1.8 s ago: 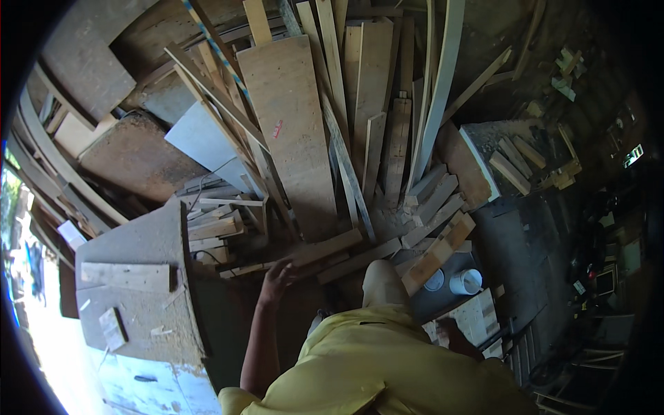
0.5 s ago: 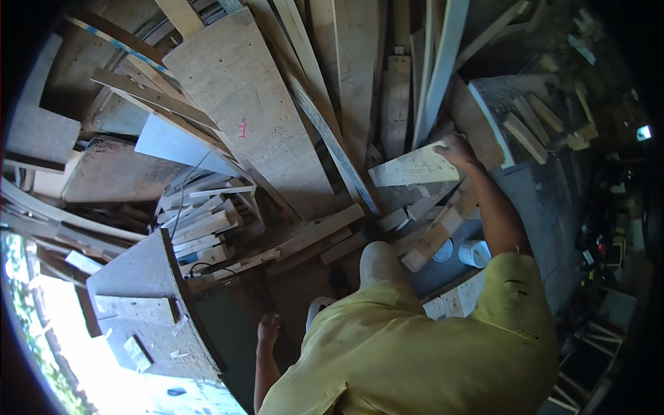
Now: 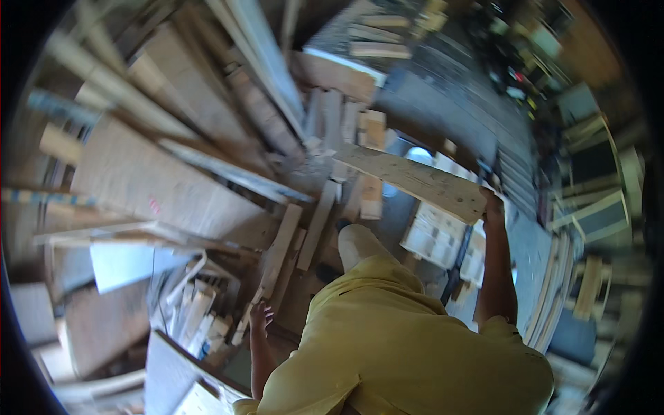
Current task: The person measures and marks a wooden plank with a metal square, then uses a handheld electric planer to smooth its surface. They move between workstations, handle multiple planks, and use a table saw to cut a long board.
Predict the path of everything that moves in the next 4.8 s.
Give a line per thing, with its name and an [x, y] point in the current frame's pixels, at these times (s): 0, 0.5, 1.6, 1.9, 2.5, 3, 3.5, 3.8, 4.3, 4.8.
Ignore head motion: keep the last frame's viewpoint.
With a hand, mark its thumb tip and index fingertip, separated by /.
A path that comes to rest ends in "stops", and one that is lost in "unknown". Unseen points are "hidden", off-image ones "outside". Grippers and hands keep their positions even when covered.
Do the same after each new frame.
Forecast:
wide knotty wooden plank: [413, 178] [492, 216] [461, 209] [486, 192] [407, 219] [288, 408] outside [299, 358] [253, 280] [404, 248]
left hand: [264, 303]/[265, 303] [276, 262]/[275, 262] [326, 308]/[321, 308] [333, 302]/[327, 302] [334, 261]/[331, 250] [291, 367]/[279, 355] outside [304, 380]/[293, 377] [290, 306]/[267, 296] [400, 272]/[384, 254]
right hand: [483, 189]/[479, 191] [507, 259]/[504, 258] [455, 250]/[450, 249] [472, 219]/[467, 217] [464, 268]/[449, 247] [402, 277]/[382, 265] [348, 308]/[334, 297] [367, 273]/[358, 263] [472, 309]/[473, 312] [455, 344]/[453, 344]

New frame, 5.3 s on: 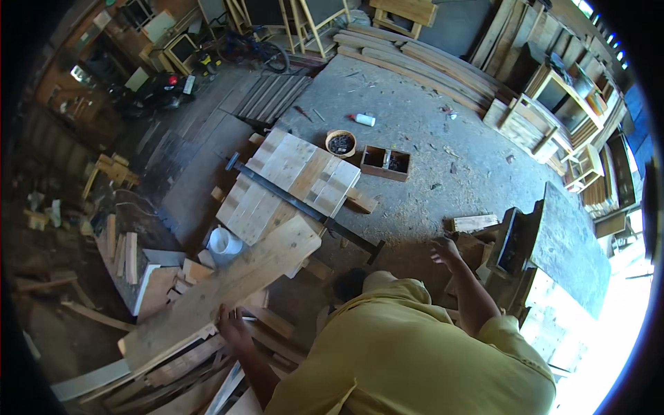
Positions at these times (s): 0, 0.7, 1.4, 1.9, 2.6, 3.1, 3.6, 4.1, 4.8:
wide knotty wooden plank: [223, 290] [316, 175] [328, 147] [328, 113] [352, 111] [368, 86] [342, 74] [350, 71] [444, 49]
red-handled claw hammer: [286, 118] [286, 118] [286, 118] [286, 118] [286, 118] [286, 118] [286, 118] [287, 124] [306, 69]
left hand: [224, 311]/[221, 303] [322, 168]/[319, 168] [336, 126]/[333, 131] [332, 94]/[333, 98] [345, 94]/[347, 101] [369, 74]/[370, 78] [351, 61]/[351, 64] [355, 59]/[359, 62] [430, 36]/[438, 42]
right hand: [431, 243]/[431, 243] [497, 201]/[493, 203] [514, 124]/[511, 127] [464, 71]/[465, 76] [339, 22]/[339, 24] [286, 56]/[287, 58] [282, 112]/[280, 114] [282, 125]/[281, 128] [291, 94]/[296, 96]

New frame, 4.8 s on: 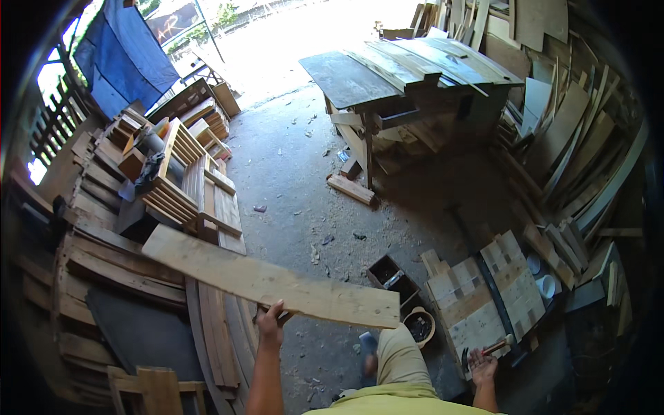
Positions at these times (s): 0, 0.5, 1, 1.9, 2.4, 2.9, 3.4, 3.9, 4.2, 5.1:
wide knotty wooden plank: [272, 285] [308, 190] [350, 132] [360, 118] [355, 118] [355, 118] [355, 118] [355, 118] [355, 118] [357, 110]
red-handled claw hammer: [488, 351] [452, 269] [453, 165] [360, 49] [338, 62] [332, 50] [342, 57] [352, 46] [371, 40] [394, 53]
left hand: [279, 304]/[274, 294] [306, 176]/[304, 177] [343, 112]/[343, 115] [339, 85]/[336, 90] [341, 76]/[340, 73] [340, 76]/[337, 74] [343, 78]/[339, 74] [347, 75]/[349, 72] [367, 80]/[370, 80] [362, 105]/[383, 93]
right hand: [491, 352]/[486, 349] [455, 258]/[457, 270] [460, 160]/[460, 164] [366, 45]/[368, 48] [332, 55]/[335, 60] [330, 47]/[332, 51] [342, 59]/[344, 60] [367, 42]/[369, 48] [385, 39]/[389, 45] [405, 55]/[406, 60]

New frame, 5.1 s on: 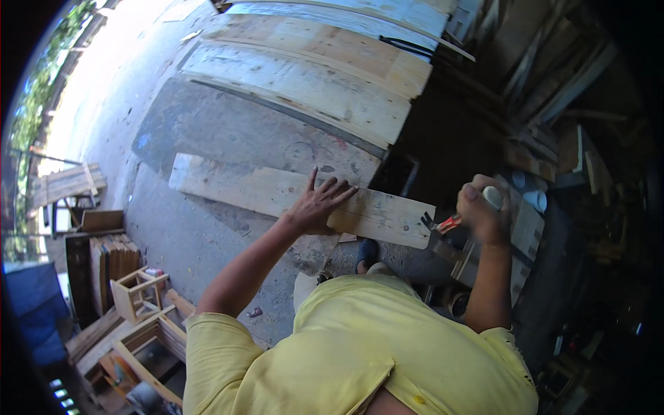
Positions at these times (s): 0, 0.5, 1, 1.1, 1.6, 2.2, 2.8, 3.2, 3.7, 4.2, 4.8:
wide knotty wooden plank: [301, 202] [254, 187] [254, 188] [254, 188] [254, 188] [254, 188] [254, 188] [253, 182] [309, 196] [461, 96] [411, 29]
red-handled claw hammer: [453, 221] [293, 190] [285, 188] [270, 183] [319, 186] [459, 245] [329, 138] stops
left hand: [334, 233]/[355, 185] [274, 176]/[266, 137] [268, 156]/[247, 136] unknown
right hand: [467, 187]/[473, 207] [239, 158]/[256, 167] [249, 184]/[258, 185] [266, 184]/[276, 187] [379, 211]/[389, 214] [461, 230]/[467, 244] [394, 119]/[376, 126] [369, 204]/[370, 196] [452, 234]/[453, 221] [539, 204]/[535, 196] [532, 158]/[528, 160]

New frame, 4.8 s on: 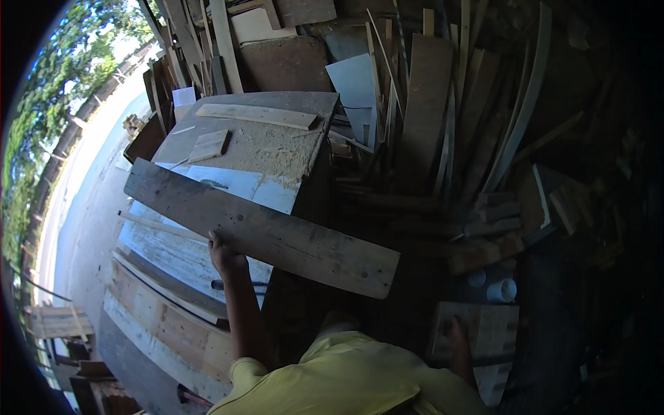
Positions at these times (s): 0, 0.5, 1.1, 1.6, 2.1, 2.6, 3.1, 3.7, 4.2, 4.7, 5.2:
wide knotty wooden plank: [257, 231] [211, 240] [252, 327] [289, 327] [271, 281] [327, 206] [339, 217] [334, 219] [329, 219] stops
left hand: [209, 234]/[217, 224] [172, 232]/[176, 224] [221, 319]/[218, 314] [260, 321]/[254, 321] [256, 259]/[249, 262] [327, 217]/[331, 216] [322, 221]/[322, 224] [372, 231]/[346, 239] stops
right hand: [452, 312]/[449, 314] [384, 202]/[385, 208] [328, 151]/[327, 158] [326, 154]/[326, 160] [341, 156]/[340, 160] [430, 206]/[436, 207] [424, 215]/[426, 217] [414, 217]/[402, 210] [408, 217]/[396, 208] [406, 216]/[394, 208] unknown

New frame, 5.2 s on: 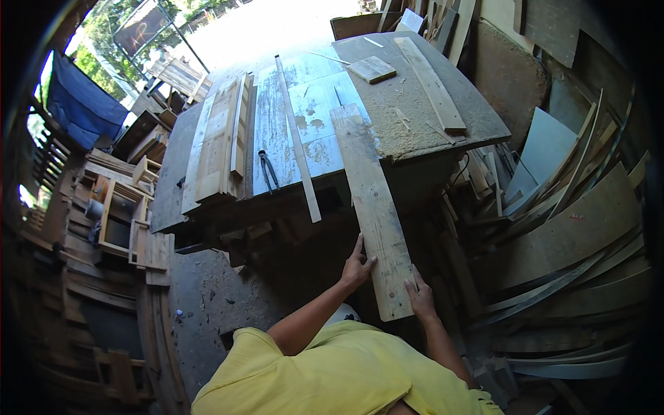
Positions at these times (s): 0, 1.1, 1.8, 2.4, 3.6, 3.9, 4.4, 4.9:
wide knotty wooden plank: [373, 205] [371, 200] [369, 192] [360, 181] [358, 163] [357, 159] [351, 150] [352, 143]
left hand: [375, 260]/[359, 235] [371, 250]/[357, 226] [368, 239]/[354, 215] [366, 232]/[348, 209] [370, 261]/[363, 217] unknown

